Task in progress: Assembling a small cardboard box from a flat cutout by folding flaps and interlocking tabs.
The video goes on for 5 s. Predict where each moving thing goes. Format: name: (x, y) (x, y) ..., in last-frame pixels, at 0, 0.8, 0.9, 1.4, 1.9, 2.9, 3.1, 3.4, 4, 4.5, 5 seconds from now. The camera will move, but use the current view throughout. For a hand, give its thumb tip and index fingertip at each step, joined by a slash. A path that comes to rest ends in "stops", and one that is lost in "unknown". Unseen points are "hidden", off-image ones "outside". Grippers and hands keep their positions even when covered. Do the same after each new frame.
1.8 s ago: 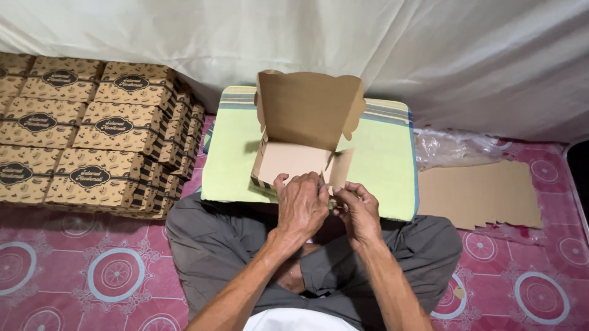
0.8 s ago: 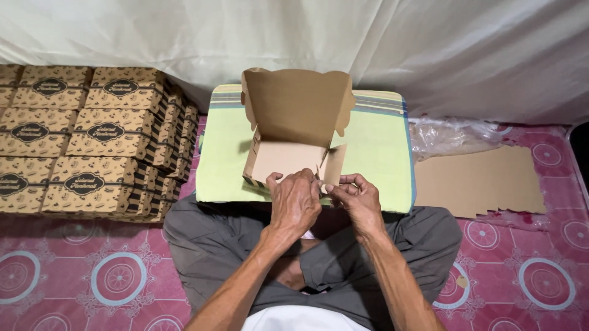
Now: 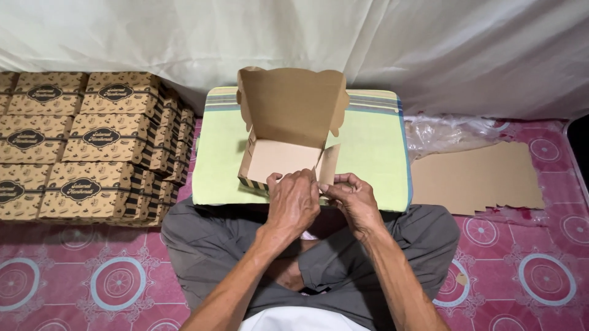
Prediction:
left hand: (314, 184)/(311, 189) (309, 185)/(309, 189) (310, 187)/(307, 193) (315, 187)/(310, 189) (310, 189)/(308, 192) (319, 190)/(311, 194) (319, 189)/(311, 194) (317, 191)/(310, 195) (312, 193)/(307, 195) stops
right hand: (321, 188)/(329, 180) (322, 190)/(329, 182) (322, 190)/(330, 183) (325, 185)/(332, 183) (319, 185)/(327, 193) (332, 183)/(329, 188) (330, 187)/(328, 191) (324, 193)/(331, 201) (323, 194)/(331, 201) (320, 198)/(325, 205) (321, 199)/(334, 186)

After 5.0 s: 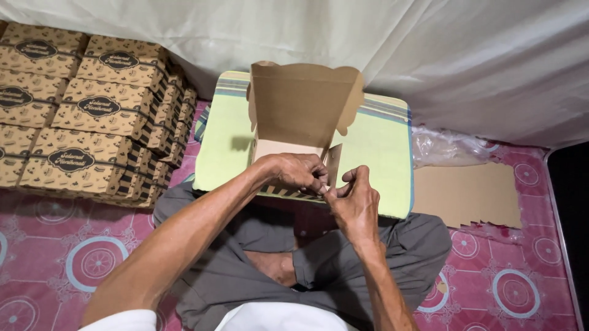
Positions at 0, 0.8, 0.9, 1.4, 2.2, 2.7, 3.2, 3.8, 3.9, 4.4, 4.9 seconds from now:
left hand: (322, 189)/(313, 191) (317, 175)/(313, 179) (317, 190)/(315, 187) (323, 196)/(318, 195) (334, 141)/(320, 149) (330, 148)/(323, 150) (323, 155)/(314, 161) (317, 158)/(311, 161) (316, 157)/(311, 160) (320, 157)/(316, 162) (317, 162)/(314, 168)
right hand: (331, 193)/(344, 182) (332, 189)/(338, 202) (333, 185)/(338, 201) (330, 190)/(337, 200) (328, 192)/(334, 202) (328, 173)/(341, 166) (331, 157)/(329, 146) (327, 165)/(324, 156) (326, 165)/(323, 157) (323, 161)/(325, 154) (332, 168)/(337, 163)

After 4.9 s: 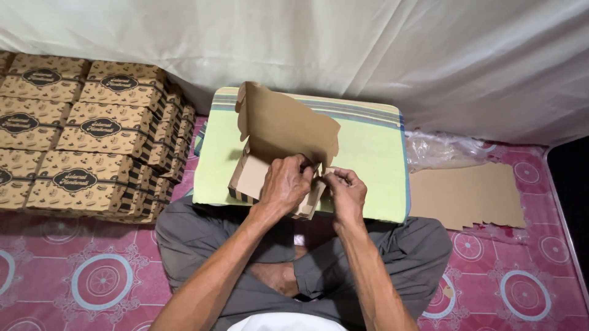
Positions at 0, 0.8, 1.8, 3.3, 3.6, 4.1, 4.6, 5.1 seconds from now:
small brown printed cardboard box: (283, 150) (278, 151) (278, 150) (300, 154) (301, 157) (301, 160) (302, 155) (299, 151)
left hand: (309, 171)/(307, 176) (303, 170)/(304, 176) (305, 165)/(309, 170) (262, 160)/(244, 164) (259, 161)/(254, 158) (268, 131)/(241, 102) (259, 114)/(266, 93) (258, 110)/(275, 97)
right hand: (326, 176)/(331, 171) (319, 174)/(327, 165) (326, 171)/(325, 170) (328, 168)/(339, 172) (330, 168)/(341, 175) (350, 137)/(362, 130) (360, 122)/(357, 110) (353, 118)/(350, 99)

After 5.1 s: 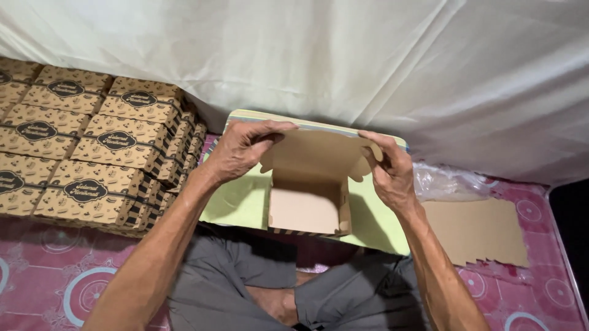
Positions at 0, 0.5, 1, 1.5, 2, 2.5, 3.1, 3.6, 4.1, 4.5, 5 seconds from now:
small brown printed cardboard box: (312, 180) (308, 179) (308, 183) (308, 188) (310, 189) (310, 191) (307, 181) (326, 174) stops
left hand: (276, 139)/(293, 129) (274, 136)/(290, 128) (280, 147)/(293, 131) (305, 156)/(300, 163) (306, 157)/(301, 169) (296, 159)/(278, 174) (259, 161)/(268, 139) (269, 171)/(281, 163) (273, 173)/(282, 163) (273, 170)/(281, 161) (288, 168)/(271, 138)
right hand: (364, 152)/(363, 135) (371, 155)/(358, 140) (368, 152)/(355, 154) (363, 160)/(351, 161) (346, 158)/(343, 154) (346, 164)/(341, 160) (352, 160)/(362, 124) (381, 127)/(394, 100) (292, 165)/(295, 174) (298, 165)/(296, 174) (296, 170)/(296, 178)

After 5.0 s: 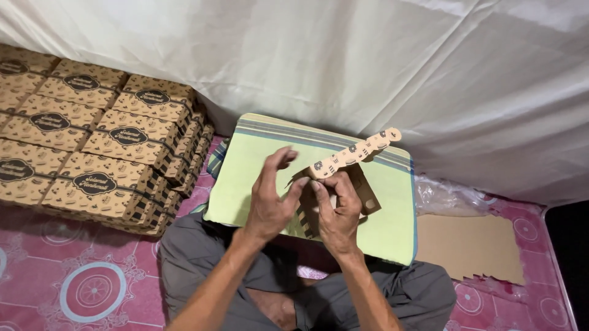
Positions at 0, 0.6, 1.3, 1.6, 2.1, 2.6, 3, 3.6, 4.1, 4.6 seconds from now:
small brown printed cardboard box: (341, 185) (342, 185) (340, 185) (339, 185) (339, 187) (342, 186) (342, 186) (341, 189) (340, 185) (351, 201)
left hand: (306, 177)/(292, 147) (313, 178)/(316, 174) (302, 181)/(301, 174) (302, 179)/(300, 174) (304, 182)/(305, 179) (305, 186)/(308, 181) (307, 187)/(309, 184) (306, 186)/(306, 184) (311, 192)/(310, 182) (326, 184)/(320, 169)
right hand: (314, 180)/(313, 188) (320, 184)/(320, 187) (317, 183)/(319, 185) (318, 184)/(321, 185) (314, 186)/(316, 189) (319, 190)/(318, 188) (319, 189)/(319, 190) (317, 185)/(322, 190) (320, 182)/(321, 186) (333, 176)/(331, 183)

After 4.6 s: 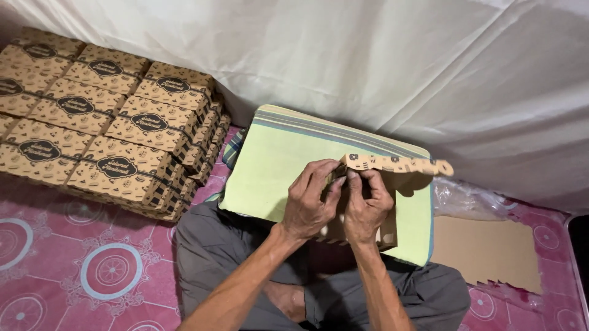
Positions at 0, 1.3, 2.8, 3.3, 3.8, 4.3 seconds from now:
small brown printed cardboard box: (368, 198) (367, 198) (367, 196) (361, 193) (338, 193) (328, 189)
left hand: (343, 179)/(339, 163) (333, 172)/(334, 172) (342, 167)/(338, 164) (322, 147)/(323, 151) (307, 141)/(304, 141) (390, 189)/(382, 194)
right hand: (351, 171)/(349, 178) (347, 170)/(344, 173) (353, 175)/(349, 169) (343, 208)/(344, 203) (391, 210)/(401, 206) (382, 201)/(387, 201)

